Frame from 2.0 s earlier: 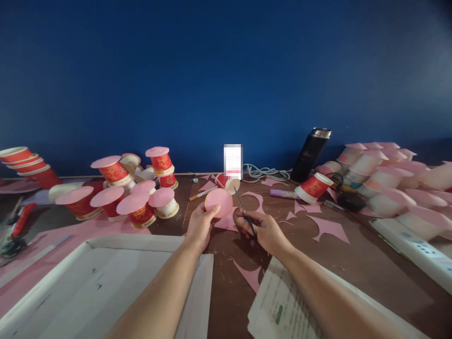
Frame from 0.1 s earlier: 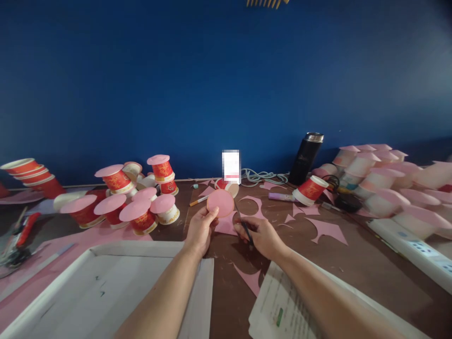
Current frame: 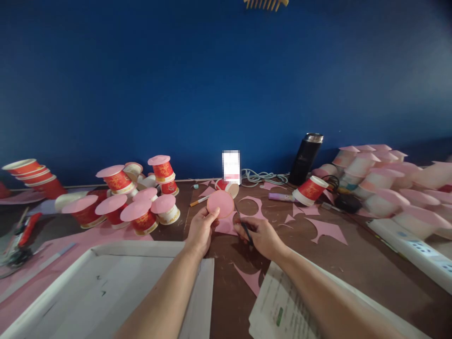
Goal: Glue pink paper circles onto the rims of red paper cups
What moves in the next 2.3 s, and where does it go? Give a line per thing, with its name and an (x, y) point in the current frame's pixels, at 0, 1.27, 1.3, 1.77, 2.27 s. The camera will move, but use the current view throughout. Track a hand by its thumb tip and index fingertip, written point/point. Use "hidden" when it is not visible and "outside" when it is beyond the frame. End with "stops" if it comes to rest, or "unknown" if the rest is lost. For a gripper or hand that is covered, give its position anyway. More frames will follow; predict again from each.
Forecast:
pink paper circle: (220, 204) (211, 201) (210, 201) (213, 201) (217, 203)
black-handled scissors: (244, 226) (242, 227) (241, 227) (232, 234) (232, 234)
left hand: (220, 207)/(219, 206) (212, 205)/(209, 206) (211, 205)/(208, 206) (215, 206)/(213, 209) (217, 208)/(215, 212)
right hand: (235, 227)/(235, 229) (232, 229)/(230, 227) (231, 230)/(229, 228) (225, 240)/(223, 241) (225, 241)/(225, 238)

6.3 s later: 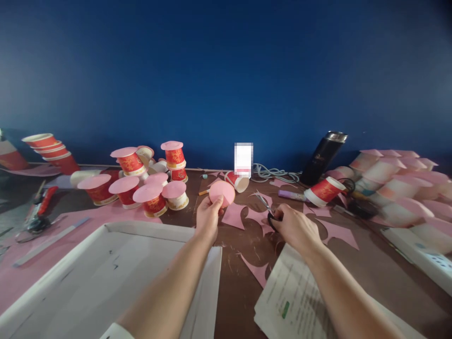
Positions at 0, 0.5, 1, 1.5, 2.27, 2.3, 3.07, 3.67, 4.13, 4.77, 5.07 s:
pink paper circle: (222, 194) (228, 195) (233, 196) (248, 211) (244, 210) (244, 211) (238, 220) stops
black-handled scissors: (269, 210) (267, 216) (268, 219) stops
purple glue stick: (292, 196) (292, 196) (292, 196) (292, 196) (287, 194) (286, 193) (270, 198) (251, 204) (253, 202) (257, 202) (259, 207)
left hand: (224, 196)/(222, 200) (228, 198)/(224, 203) (232, 200)/(231, 201) (242, 213)/(240, 203) (234, 210)/(235, 199) (234, 210)/(235, 198) (228, 213)/(229, 202) (246, 213)/(243, 206) (249, 220)/(240, 200) (251, 218)/(241, 220) (239, 202)/(236, 194)
right hand: (269, 218)/(277, 220) (273, 225)/(275, 221) (274, 207)/(270, 204) (274, 204)/(270, 202) (291, 197)/(283, 191) (291, 198)/(283, 191) unknown

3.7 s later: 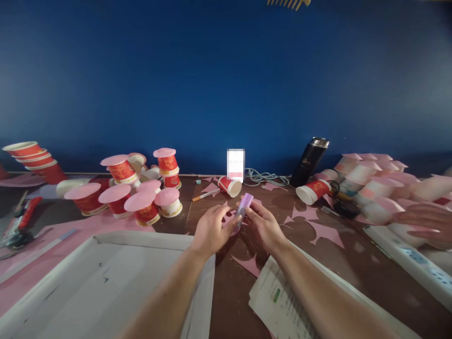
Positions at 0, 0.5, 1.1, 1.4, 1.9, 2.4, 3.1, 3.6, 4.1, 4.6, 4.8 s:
purple glue stick: (242, 209) (244, 207) (248, 207) (250, 211) (244, 208) (248, 209) (252, 208) (267, 198) (247, 210) (253, 211) (251, 211)
purple glue stick cap: hidden hidden hidden hidden (230, 208) (235, 217) (238, 216) (226, 207) (205, 210) (188, 219) (188, 219)
left hand: (237, 217)/(235, 211) (241, 224)/(232, 205) (243, 223)/(233, 225) (231, 208)/(228, 199) (230, 206)/(226, 206) (242, 221)/(235, 221) (247, 220)/(240, 221) (226, 208)/(222, 209) (209, 211)/(206, 205) (220, 229)/(224, 231) (220, 228)/(223, 232)
right hand: (246, 207)/(241, 199) (242, 210)/(237, 210) (247, 207)/(241, 207) (249, 206)/(241, 210) (249, 206)/(243, 206) (250, 205)/(245, 209) (254, 201)/(250, 207) (274, 189)/(266, 194) (248, 206)/(243, 210) (253, 203)/(248, 207) (252, 204)/(247, 207)

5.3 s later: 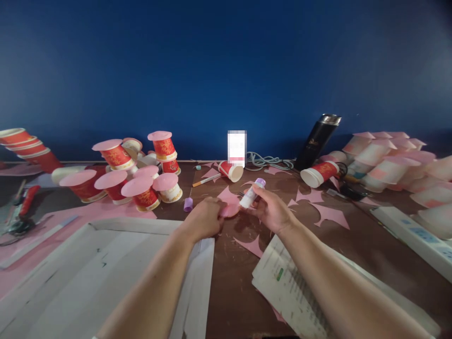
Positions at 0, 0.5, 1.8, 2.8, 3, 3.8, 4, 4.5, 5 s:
purple glue stick: (252, 193) (250, 195) (237, 200) (248, 195) (242, 198) (261, 188) stops
purple glue stick cap: (189, 204) (189, 204) (189, 204) (189, 204) (189, 204) (189, 204) (191, 202) (198, 195) (217, 191)
left hand: (221, 218)/(225, 216) (236, 219)/(232, 212) (230, 205)/(231, 212) (226, 206)/(228, 212) (227, 206)/(229, 212) (232, 205)/(230, 201) (206, 187)/(200, 185) (204, 195)/(200, 196) (221, 191)/(218, 188)
right hand: (254, 185)/(248, 189) (252, 186)/(247, 191) (233, 205)/(232, 194) (242, 197)/(244, 189) (235, 201)/(238, 197) (262, 182)/(257, 182) (259, 184)/(254, 186) (259, 184)/(254, 189) (259, 184)/(256, 182)

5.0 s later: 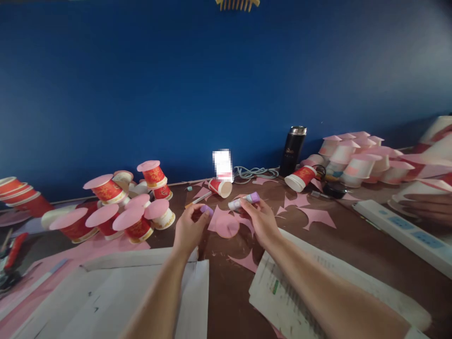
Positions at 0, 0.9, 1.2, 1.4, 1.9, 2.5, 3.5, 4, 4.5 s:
purple glue stick: (244, 201) (238, 204) (237, 204) (236, 204) (236, 206) (236, 208) (203, 208) stops
purple glue stick cap: (207, 210) (218, 210) (219, 210) (219, 211) (219, 212) (220, 213) (195, 215) stops
left hand: (209, 210)/(207, 207) (216, 212)/(212, 206) (217, 213)/(214, 207) (218, 214)/(214, 209) (219, 214)/(216, 211) (220, 215)/(217, 212) (218, 226)/(217, 225) (214, 223)/(217, 221) (215, 214)/(216, 214)
right hand: (242, 198)/(241, 196) (238, 203)/(238, 200) (238, 203)/(237, 199) (237, 203)/(237, 200) (236, 203)/(238, 204) (233, 205)/(237, 206) (236, 219)/(237, 218) (229, 223)/(233, 221) (229, 222)/(234, 226)

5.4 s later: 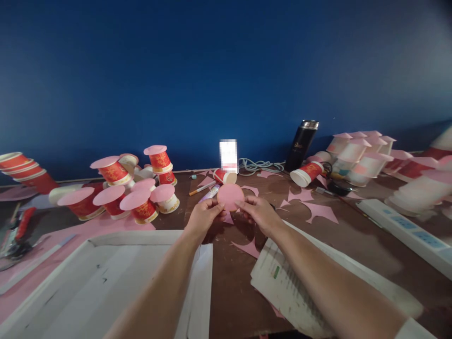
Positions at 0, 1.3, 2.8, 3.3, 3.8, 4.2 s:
left hand: (228, 203)/(226, 205) (230, 204)/(227, 205) (232, 209)/(227, 206) (233, 208)/(229, 207) (232, 208)/(227, 206) (236, 211)/(231, 202)
right hand: (236, 200)/(240, 210) (235, 203)/(238, 209) (233, 204)/(237, 211) (232, 205)/(234, 208) (233, 204)/(235, 208) (231, 207)/(230, 208)

